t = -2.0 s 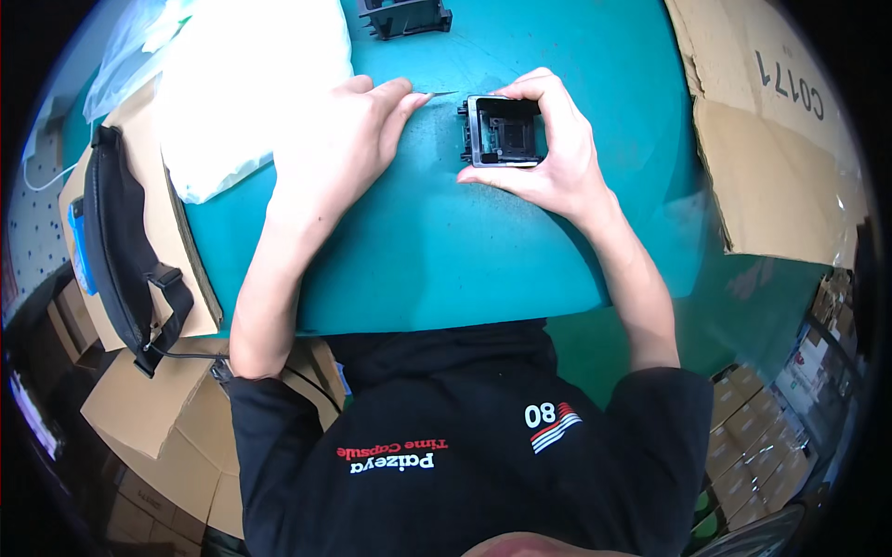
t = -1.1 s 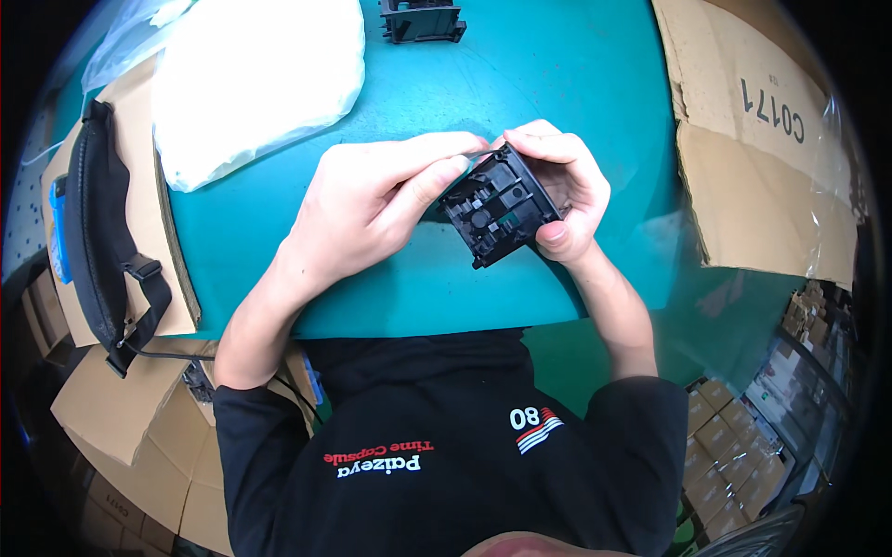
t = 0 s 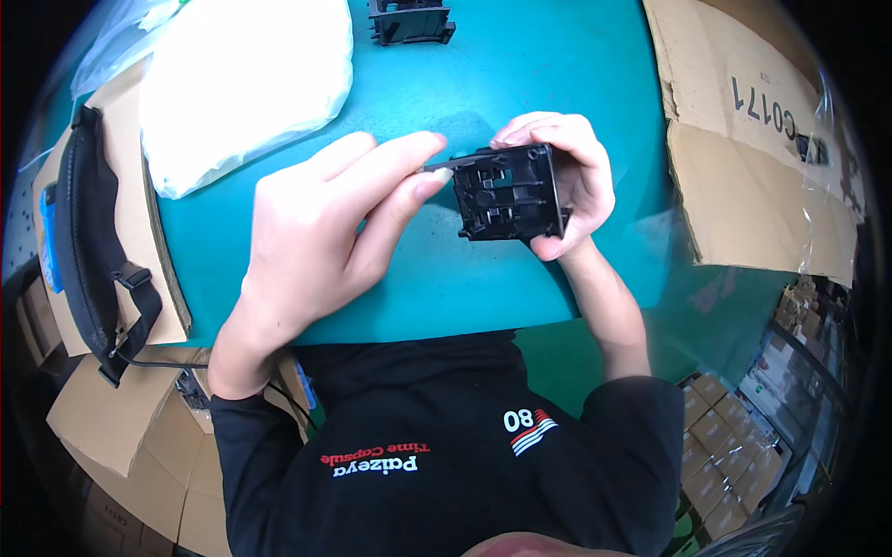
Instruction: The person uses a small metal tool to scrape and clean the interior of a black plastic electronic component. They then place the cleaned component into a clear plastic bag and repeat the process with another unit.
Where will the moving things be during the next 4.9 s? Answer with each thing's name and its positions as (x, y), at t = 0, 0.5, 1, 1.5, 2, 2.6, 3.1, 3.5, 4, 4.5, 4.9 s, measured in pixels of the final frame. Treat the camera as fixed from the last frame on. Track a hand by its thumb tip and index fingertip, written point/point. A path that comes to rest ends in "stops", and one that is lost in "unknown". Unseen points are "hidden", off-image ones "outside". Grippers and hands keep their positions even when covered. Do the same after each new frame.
black plastic housing: (509, 192) (500, 195) (496, 197) (492, 188) (546, 144) (501, 156) (494, 161) (491, 159) (496, 147) (494, 154) (495, 154)
red-handled scalpel: (435, 167) (454, 199) (455, 203) (451, 195) (430, 161) (455, 175) (455, 179) (455, 175) (455, 169) (440, 151) (474, 220)
left hand: (411, 170)/(432, 143) (424, 213)/(423, 203) (429, 214)/(422, 209) (423, 203)/(413, 186) (421, 170)/(438, 120) (452, 189)/(453, 153) (454, 191)/(444, 167) (445, 179)/(442, 155) (455, 180)/(452, 152) (432, 159)/(434, 125) (467, 231)/(503, 167)
right hand: (517, 274)/(530, 131) (482, 292)/(532, 158) (477, 291)/(522, 160) (462, 254)/(489, 156) (651, 126)/(539, 77) (560, 103)/(478, 114) (544, 105)/(470, 120) (543, 105)/(466, 113) (554, 96)/(477, 105) (547, 103)/(465, 116) (546, 104)/(461, 114)

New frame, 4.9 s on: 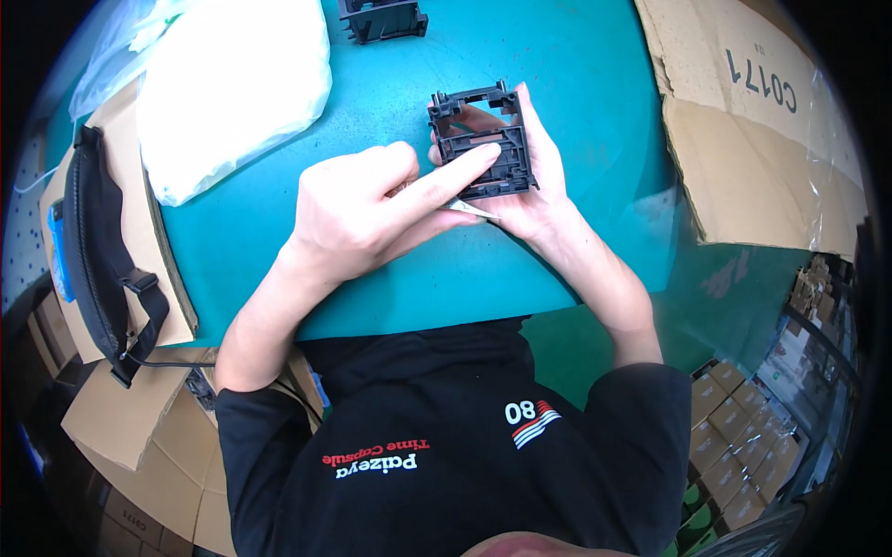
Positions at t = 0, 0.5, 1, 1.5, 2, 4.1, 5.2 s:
black plastic housing: (482, 141) (475, 128) (471, 182) (476, 195) (481, 197) (468, 215) (446, 124)
red-handled scalpel: (459, 206) (368, 202) (352, 224) (392, 236) (388, 242) (393, 256) (293, 184)
left hand: (455, 218)/(482, 150) (434, 189)/(406, 139) (445, 226)/(412, 112) (410, 216)/(452, 176) (420, 218)/(450, 173) (406, 222)/(438, 193) (359, 139)/(346, 134)
right hand: (530, 87)/(444, 104) (473, 150)/(480, 57) (462, 222)/(493, 98) (466, 219)/(485, 127) (471, 218)/(489, 130) (456, 234)/(470, 151) (455, 161)/(471, 87)

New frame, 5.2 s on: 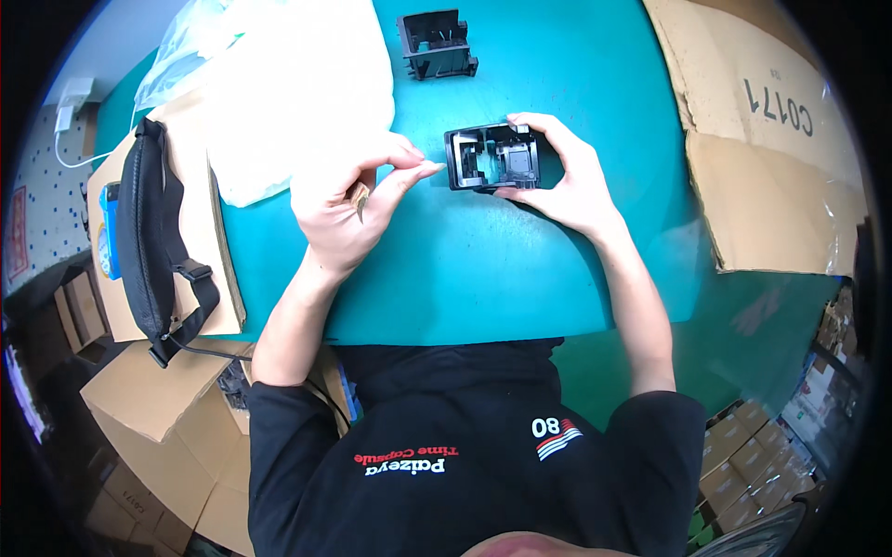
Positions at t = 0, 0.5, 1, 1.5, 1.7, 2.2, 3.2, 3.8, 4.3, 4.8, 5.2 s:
black plastic housing: (492, 157) (463, 95) (448, 74) (427, 58) (425, 67) stops
black plastic housing: hidden outside outside outside outside outside (515, 166) stops
black plastic housing: (436, 45) (436, 45) (436, 45) (410, 9) (408, 13) (408, 13) (408, 13) hidden hidden hidden hidden
red-handled scalpel: (360, 199) (395, 167) (424, 115) (416, 121) (399, 142) (419, 145) (461, 192) (458, 196) (461, 197) (465, 194) (463, 166)
left hand: (419, 165)/(408, 160) (422, 144)/(424, 133) (442, 111)/(403, 45) (426, 102)/(399, 48) (411, 110)/(391, 76) (419, 130)/(409, 126) (450, 195)/(462, 165) (447, 201)/(452, 179) (449, 203)/(452, 183) (452, 201)/(455, 179) (450, 172)/(452, 156)
right hand: (499, 191)/(514, 125) (470, 132)/(488, 63) (457, 116)/(462, 44) (436, 97)/(446, 26) (484, 6)/outside (542, 2)/outside (476, 205)/(495, 134) (476, 206)/(494, 137) (477, 209)/(493, 140) (477, 207)/(493, 138) (476, 208)/(510, 135)

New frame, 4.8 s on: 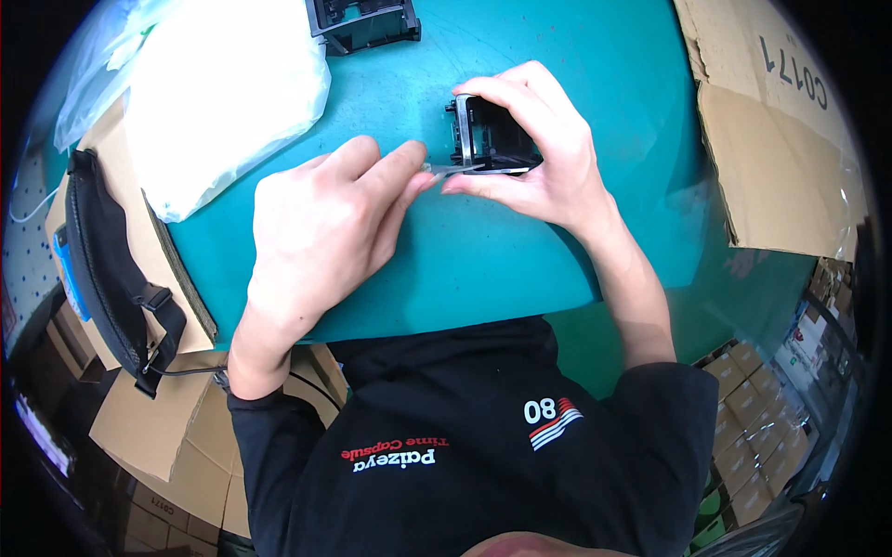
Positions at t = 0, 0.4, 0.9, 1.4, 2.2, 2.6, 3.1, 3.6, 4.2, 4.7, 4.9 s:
black plastic housing: (493, 134) (497, 135) (495, 135) (490, 149) (475, 229) (473, 230) (498, 204) (490, 210) (486, 211) (487, 197) (523, 194)
red-handled scalpel: (432, 168) (426, 134) (421, 101) (399, 105) (457, 154) (457, 167) (432, 198) (459, 202) (463, 205) (472, 182) (447, 184)
left hand: (416, 179)/(418, 151) (410, 143)/(411, 121) (403, 111)/(396, 97) (385, 121)/(385, 106) (433, 172)/(456, 138) (431, 179)/(458, 145) (408, 206)/(413, 194) (431, 219)/(425, 212) (435, 221)/(430, 216) (421, 205)/(418, 184) (428, 194)/(441, 149)
right hand: (449, 181)/(463, 95) (448, 182)/(486, 90) (446, 183)/(489, 93) (467, 201)/(476, 102) (572, 269)/(481, 113) (573, 268)/(480, 117) (525, 302)/(553, 128) (517, 305)/(540, 144) (510, 302)/(529, 142) (499, 278)/(516, 138) (555, 291)/(577, 113)

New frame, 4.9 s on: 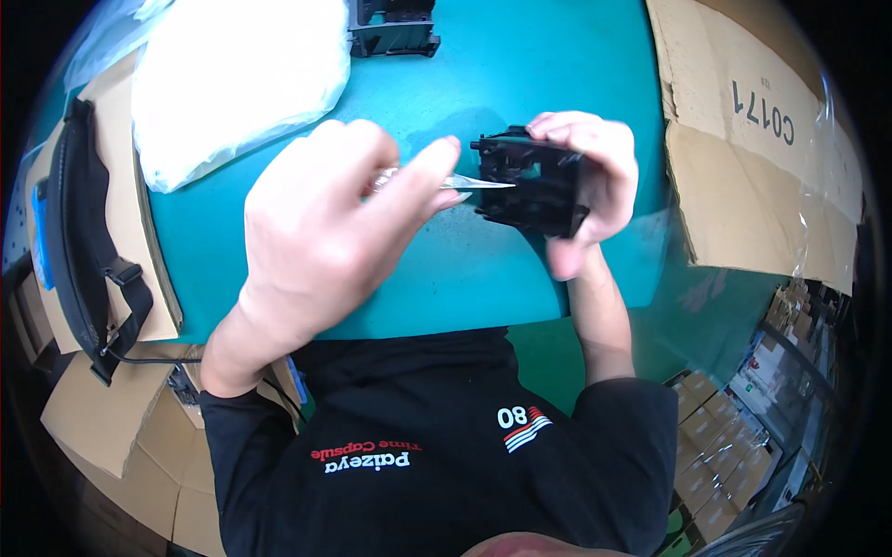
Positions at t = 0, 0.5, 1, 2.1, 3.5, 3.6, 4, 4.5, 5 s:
black plastic housing: (531, 184) (506, 155) (503, 160) (526, 145) (490, 200) (489, 201) (514, 200) (497, 130) (496, 101)
red-handled scalpel: (449, 181) (454, 173) (455, 180) (446, 180) (403, 236) (398, 236) (366, 232) (365, 183) (415, 187)
left hand: (428, 190)/(450, 148) (440, 181)/(456, 141) (437, 185)/(449, 153) (455, 195)/(446, 138) (426, 236)/(454, 180) (423, 238)/(448, 182) (447, 263)/(436, 160) (393, 199)/(349, 193) (282, 83)/(270, 61)
right hand: (537, 289)/(567, 133) (578, 105)/(485, 112) (570, 105)/(472, 111) (608, 117)/(491, 79) (463, 239)/(513, 134) (462, 239)/(511, 134) (476, 234)/(542, 136) (479, 170)/(526, 95) (488, 131)/(513, 66)

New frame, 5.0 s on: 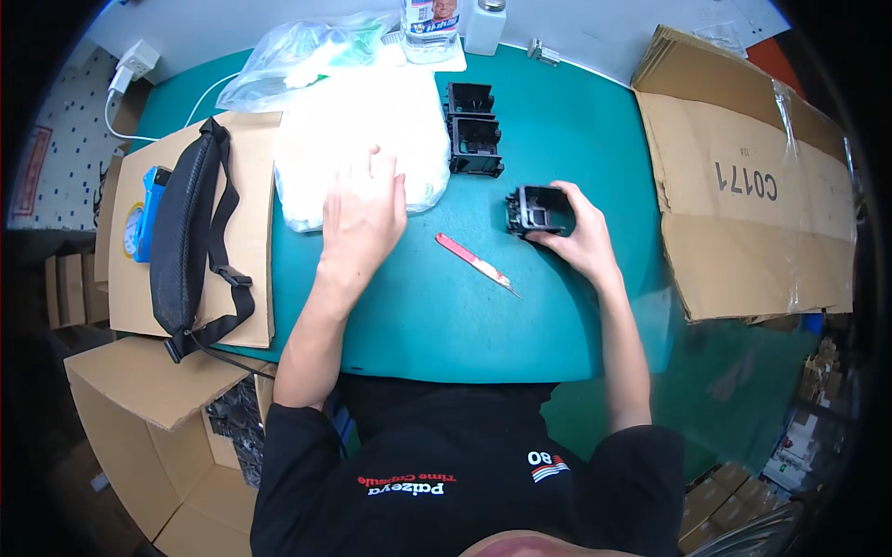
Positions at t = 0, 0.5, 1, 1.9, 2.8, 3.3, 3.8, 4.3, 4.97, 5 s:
black plastic housing: (538, 212) (532, 182) (532, 182) (532, 182) (532, 182) (532, 182) (532, 182) (529, 206) (532, 228) (532, 225)
clear plastic bag: hidden hidden hidden (500, 227) (524, 188) (519, 219) (597, 196) (581, 194) (549, 168) (546, 162)
left hand: (403, 180)/(396, 162) (378, 164)/(379, 145) (387, 153)/(389, 146) (456, 207)/(457, 210) (497, 213)/(486, 204) (511, 221)/(503, 212) (539, 223)/(547, 174) (528, 238)/(518, 180) (529, 250)/(529, 204) (528, 247)/(527, 201)
right hand: (532, 234)/(549, 186) (500, 460)/(498, 455) (484, 528)/(494, 504) (544, 193)/(533, 197) (525, 218)/(546, 202) (523, 226)/(540, 236) (611, 203)/(628, 162) (608, 199)/(631, 165) (573, 197)/(582, 169) (574, 197)/(585, 170)

